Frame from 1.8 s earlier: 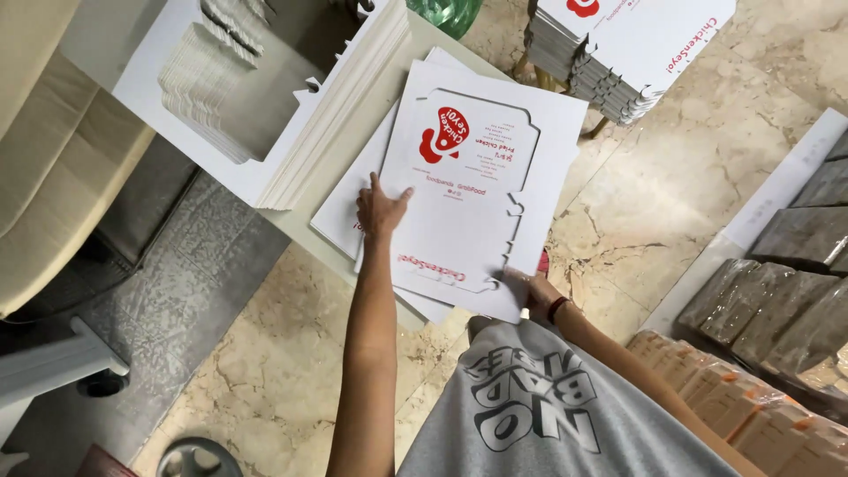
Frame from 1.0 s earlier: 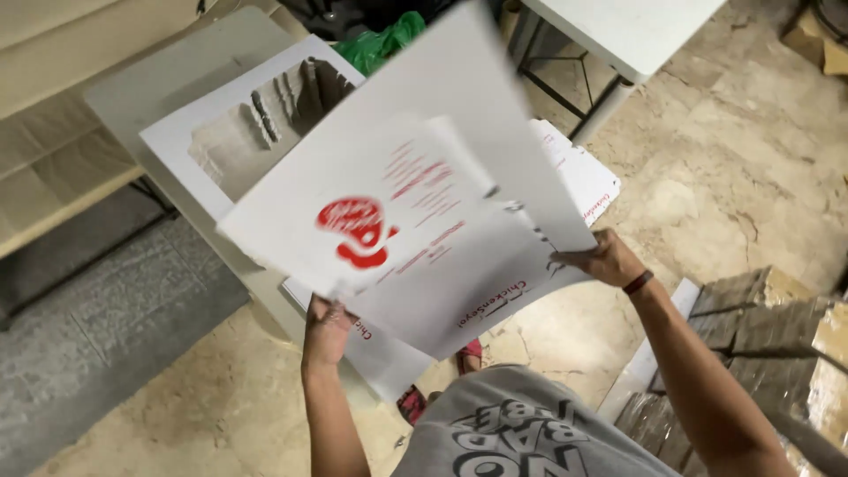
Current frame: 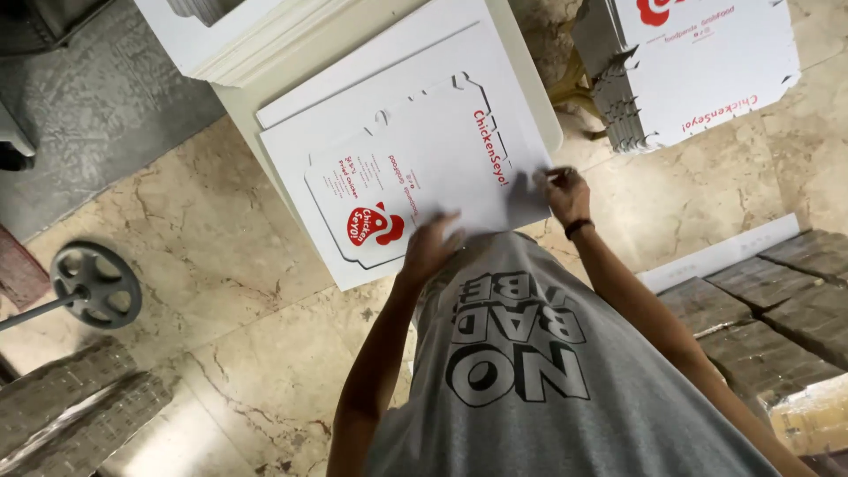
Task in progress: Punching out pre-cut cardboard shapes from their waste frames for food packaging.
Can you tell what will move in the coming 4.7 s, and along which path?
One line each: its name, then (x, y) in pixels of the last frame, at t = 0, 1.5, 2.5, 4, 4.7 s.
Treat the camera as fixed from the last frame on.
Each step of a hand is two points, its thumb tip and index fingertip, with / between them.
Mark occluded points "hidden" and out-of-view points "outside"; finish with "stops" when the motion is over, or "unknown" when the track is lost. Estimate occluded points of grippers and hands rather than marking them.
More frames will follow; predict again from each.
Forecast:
left hand: (468, 237)/(463, 219) (505, 186)/(490, 142) (514, 214)/(494, 147) (478, 209)/(469, 159) (438, 237)/(430, 181)
right hand: (537, 175)/(546, 177) (484, 156)/(515, 148) (533, 207)/(532, 220) (490, 216)/(488, 231) (441, 234)/(443, 253)

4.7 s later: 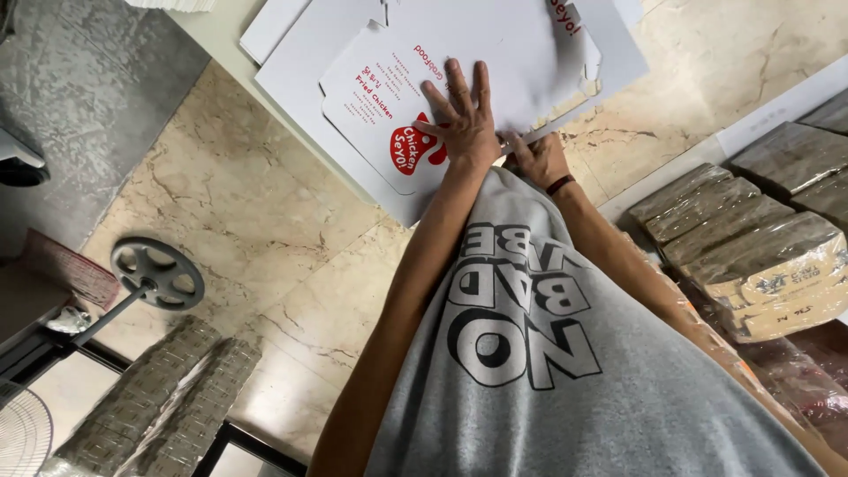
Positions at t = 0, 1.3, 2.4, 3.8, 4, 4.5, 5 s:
printed cardboard box blank: (450, 73) (450, 66) (460, 35) (460, 35) (460, 35) (460, 57) (468, 75)
white cardboard waste frame: (448, 69) (452, 46) outside outside outside outside outside
left hand: (496, 138)/(477, 65) (389, 171)/(338, 171) (322, 143)/(251, 158) outside outside (404, 124)/(339, 130) (390, 154)/(368, 136)
right hand: (504, 133)/(509, 157) (561, 50)/(575, 40) outside outside outside outside (574, 7)/outside

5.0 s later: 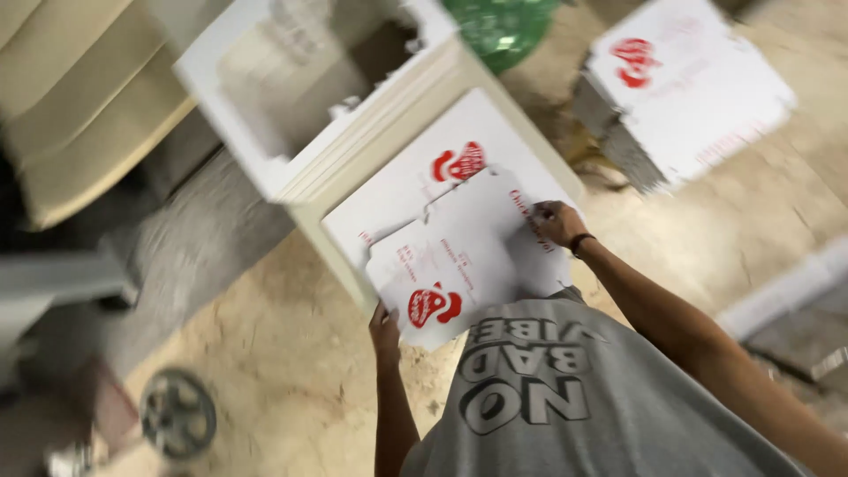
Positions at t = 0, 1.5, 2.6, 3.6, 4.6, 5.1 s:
printed cardboard box blank: (464, 254) (670, 80) stops
printed pre-cut cardboard sheets: (424, 179) (424, 179) (445, 206) (433, 209) (440, 199) (435, 202)
left hand: (399, 304)/(386, 291) (535, 204)/(525, 175) (342, 216)/(332, 203) (386, 174)/(383, 163) (360, 194)/(346, 193) (363, 199)/(344, 196)
right hand: (531, 217)/(533, 203) (641, 220)/(643, 226) (564, 195)/(567, 185) (556, 200)/(593, 195) (554, 202)/(563, 196) (547, 201)/(560, 197)

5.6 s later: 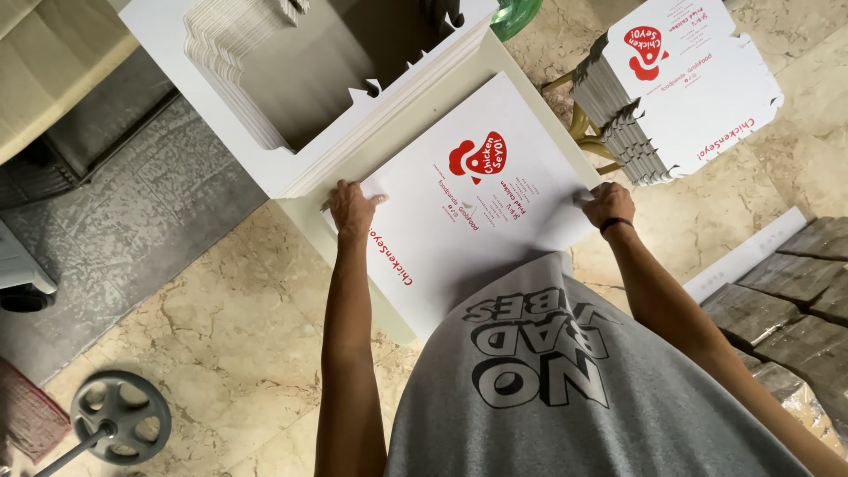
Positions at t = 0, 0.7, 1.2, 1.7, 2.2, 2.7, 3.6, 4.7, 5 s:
printed pre-cut cardboard sheets: (464, 201) (460, 203) (462, 207) (463, 209) (458, 213) (449, 216) (480, 235) stops
left hand: (385, 197)/(360, 194) (362, 209)/(341, 203) (362, 215)/(342, 208) (362, 215)/(342, 204) (331, 232)/(339, 225) (379, 296)/(374, 283) (437, 326)/(408, 325) (543, 227)/(520, 175) (538, 224)/(520, 175)
right hand: (579, 205)/(590, 199) (576, 196)/(595, 195) (574, 200)/(591, 201) (574, 202)/(590, 202) (577, 205)/(589, 199) (575, 206)/(587, 200) (590, 239)/(585, 237) (531, 148)/(547, 157) (521, 156)/(547, 153)

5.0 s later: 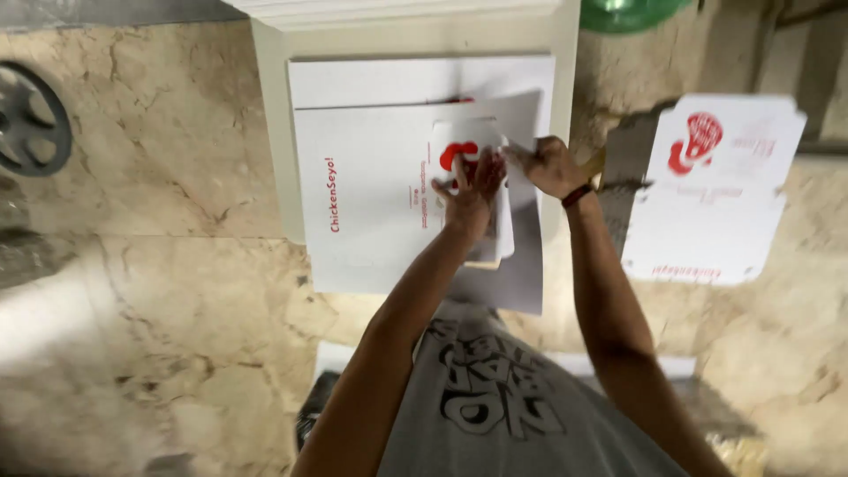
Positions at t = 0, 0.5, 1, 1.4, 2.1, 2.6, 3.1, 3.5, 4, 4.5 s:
printed pre-cut cardboard sheets: (417, 199) (413, 206) (409, 199) (420, 209) (411, 196) (435, 222) (413, 216) (411, 224) (407, 224) (434, 209)
left hand: (481, 229)/(498, 174) (477, 224)/(494, 176) (404, 247)/(451, 224) (415, 245)/(461, 218) (427, 239)/(463, 217) (419, 232)/(456, 212) (344, 257)/(378, 220) (357, 244)/(393, 225) (352, 242)/(393, 192) (399, 190)/(404, 147)
right hand: (507, 157)/(531, 172) (486, 149)/(492, 147) (503, 296)/(498, 302) (468, 263)/(476, 262) (415, 326)/(384, 330) (470, 295)/(472, 287) (357, 270)/(354, 264) (369, 288)/(376, 277) (340, 291)/(343, 283) (336, 305)/(361, 293)

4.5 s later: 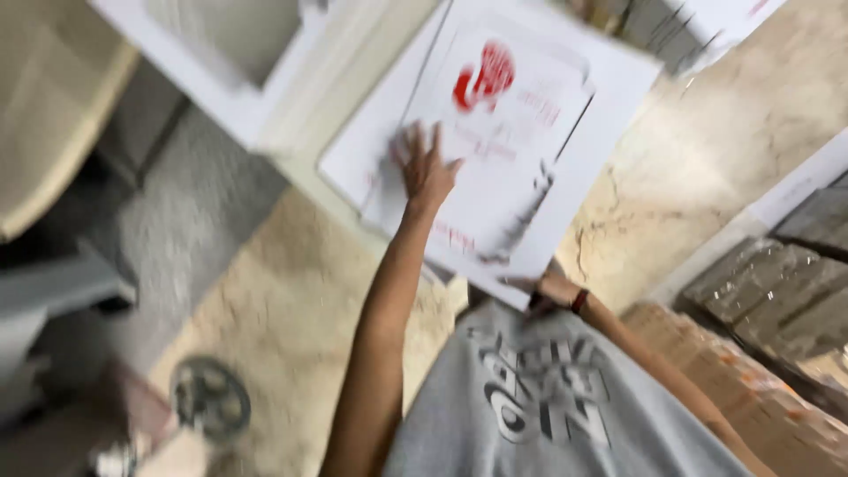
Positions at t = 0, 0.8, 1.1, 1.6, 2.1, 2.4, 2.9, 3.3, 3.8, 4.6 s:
printed pre-cut cardboard sheets: (504, 146) (515, 79) (462, 122) (481, 158) (476, 150) (479, 162) (466, 173) (474, 166) (467, 164) (451, 163)
left hand: (465, 164)/(439, 130) (438, 164)/(430, 153) (466, 232)/(454, 220) (559, 243)/(551, 243) (471, 189)/(481, 158) (488, 194)/(499, 178) (534, 229)/(543, 229) (530, 242)/(551, 227) (452, 223)/(444, 206) (416, 246)/(396, 244)
right hand: (500, 286)/(510, 269) (625, 194)/(628, 180) (593, 37)/outside (586, 149)/(589, 147) (595, 208)/(589, 226) (571, 207)/(554, 215) (556, 206)/(545, 209) (564, 205)/(553, 215) (617, 218)/(619, 232) unknown

